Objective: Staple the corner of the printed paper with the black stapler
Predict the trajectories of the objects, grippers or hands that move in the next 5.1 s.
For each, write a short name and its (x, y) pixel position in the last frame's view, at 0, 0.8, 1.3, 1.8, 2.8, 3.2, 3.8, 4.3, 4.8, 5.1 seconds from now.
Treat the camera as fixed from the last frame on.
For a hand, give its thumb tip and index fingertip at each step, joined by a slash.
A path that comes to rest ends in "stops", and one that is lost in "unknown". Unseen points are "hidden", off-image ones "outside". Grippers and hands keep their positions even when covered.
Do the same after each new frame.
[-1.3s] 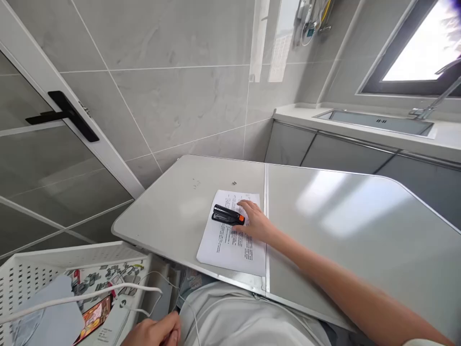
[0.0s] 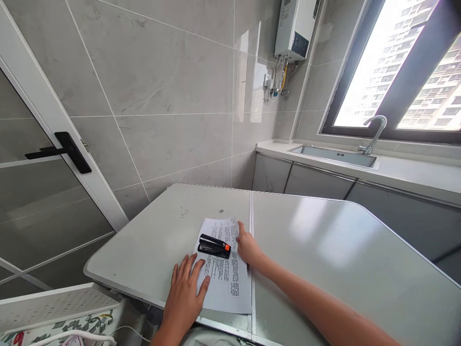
black stapler with orange button: (214, 247) (214, 247) (237, 246) (252, 237) (251, 241) (248, 241) (245, 240) (246, 239) (252, 238) (249, 246)
printed white paper: (225, 264) (252, 269) (251, 269) (260, 265) stops
left hand: (203, 276)/(204, 262) (230, 236)/(220, 243) (231, 229)/(239, 230) (233, 237)/(242, 234) (240, 250)/(235, 243) (240, 249)/(235, 243) (240, 247)/(239, 232) (234, 228)/(241, 227) (225, 219)/(228, 218) (230, 220)/(229, 216)
right hand: (239, 240)/(238, 221) (268, 241)/(269, 223) (240, 256)/(241, 247) (260, 240)/(257, 234) (263, 244)/(268, 247) (265, 245)/(270, 248) (253, 245)/(248, 237) (255, 250)/(246, 250) (258, 243)/(254, 237) (252, 251)/(251, 241)

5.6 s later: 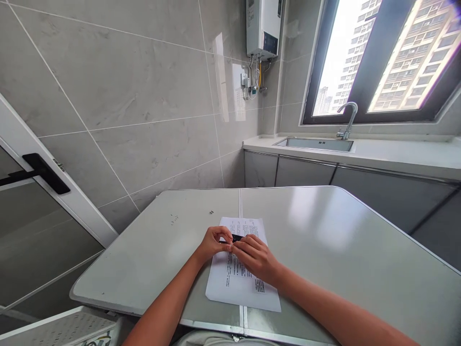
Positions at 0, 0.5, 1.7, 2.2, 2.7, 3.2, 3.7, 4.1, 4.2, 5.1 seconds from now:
small strip of staples: (232, 225) (247, 226) (280, 212) stops
left hand: (233, 249)/(230, 240) (219, 225)/(223, 230) (215, 221)/(214, 211) (209, 227)/(216, 224) (213, 228)/(219, 229) (213, 227)/(214, 228) (216, 221)/(220, 226) (223, 227)/(226, 225) (226, 231)/(227, 228) (229, 239)/(228, 240)
right hand: (238, 253)/(229, 252) (252, 231)/(247, 232) (269, 219)/(270, 223) (270, 220)/(269, 223) (268, 220)/(267, 223) (245, 239)/(244, 241) (244, 248)/(249, 243) stops

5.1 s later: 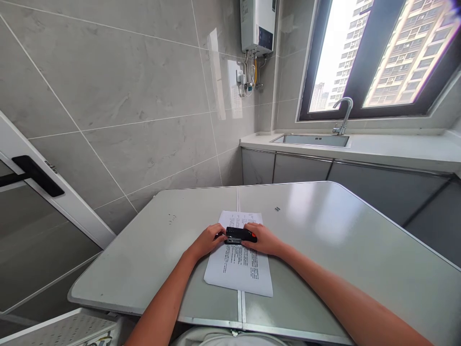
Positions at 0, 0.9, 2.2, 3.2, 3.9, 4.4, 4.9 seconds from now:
black stapler with orange button: (241, 236) (240, 237) (238, 240) (269, 217) (262, 217) stops
printed white paper: (241, 254) (241, 254) (241, 254) (242, 258) (244, 265) stops
left hand: (227, 236)/(226, 238) (226, 238)/(223, 237) (227, 240)/(227, 238) (227, 242)/(233, 232) (229, 247)/(235, 236) stops
right hand: (243, 242)/(249, 238) (243, 242)/(249, 238) (236, 245)/(234, 237) (265, 219)/(263, 214) (262, 218)/(254, 212) stops

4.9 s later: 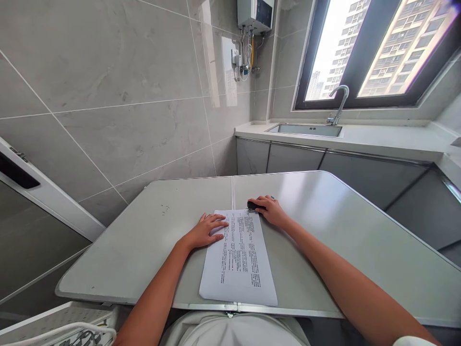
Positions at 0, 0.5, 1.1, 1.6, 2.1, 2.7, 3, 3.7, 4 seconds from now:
black stapler with orange button: (256, 206) (256, 205) (253, 208) (258, 204) (227, 231) (267, 228) (178, 239) stops
printed white paper: (238, 255) (238, 255) (238, 255) (238, 255) (237, 255) (284, 251) (285, 251) (268, 249) (258, 250)
left hand: (224, 237)/(230, 226) (224, 237)/(230, 226) (225, 237)/(230, 227) (224, 237)/(229, 227) (213, 218)/(220, 219) (209, 218)/(216, 220) (207, 218)/(216, 217) (209, 218)/(216, 218) (215, 218)/(221, 217)
right hand: (257, 208)/(248, 202) (257, 207)/(247, 202) (258, 209)/(247, 206) (270, 208)/(260, 198) (236, 233)/(229, 224) (278, 238)/(266, 226) (275, 206)/(274, 209) (247, 210)/(246, 199) (238, 209)/(238, 198)

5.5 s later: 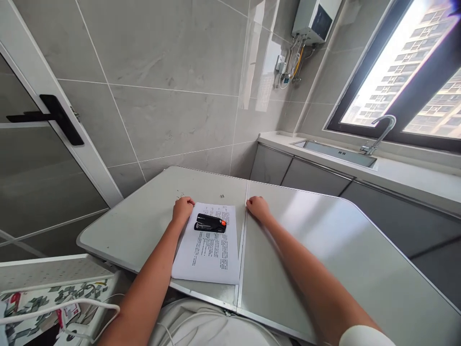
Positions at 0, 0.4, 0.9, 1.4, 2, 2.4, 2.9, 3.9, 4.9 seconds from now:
black stapler with orange button: (210, 224) (210, 224) (210, 224) (210, 224) (210, 224) (210, 224) (243, 230) (246, 229) (247, 228)
printed white paper: (210, 242) (210, 242) (209, 242) (209, 242) (221, 243) (240, 250) (246, 253) stops
left hand: (189, 206)/(195, 205) (191, 208)/(196, 207) (201, 206)/(205, 204) (201, 202)/(203, 203) (200, 202)/(202, 199) (215, 215)/(220, 217) (226, 231)/(228, 228) (228, 235)/(229, 228) (231, 214)/(235, 207)
right hand: (249, 200)/(248, 207) (278, 217)/(282, 225) (273, 216)/(277, 224) (232, 225)/(233, 221) (245, 232)/(240, 234) (264, 238)/(260, 240) (259, 228)/(256, 221) (253, 230)/(256, 233) (256, 237)/(246, 229)

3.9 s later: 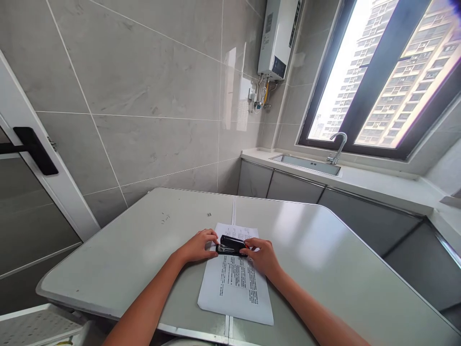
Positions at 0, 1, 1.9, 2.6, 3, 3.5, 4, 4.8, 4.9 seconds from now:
small strip of staples: hidden hidden hidden hidden hidden (272, 236) (269, 224) stops
left hand: (217, 257)/(219, 249) (218, 233)/(222, 226) (215, 234)/(218, 236) (219, 249)/(224, 248) (226, 273)/(230, 270) (206, 222)/(207, 229) (208, 229)/(208, 233) stops
right hand: (242, 248)/(245, 251) (244, 255)/(234, 248) (250, 250)/(239, 245) (236, 262)/(229, 250) (232, 273)/(225, 274) (270, 233)/(267, 236) (268, 236)/(267, 238) (264, 239)/(266, 246) (264, 239)/(267, 246)

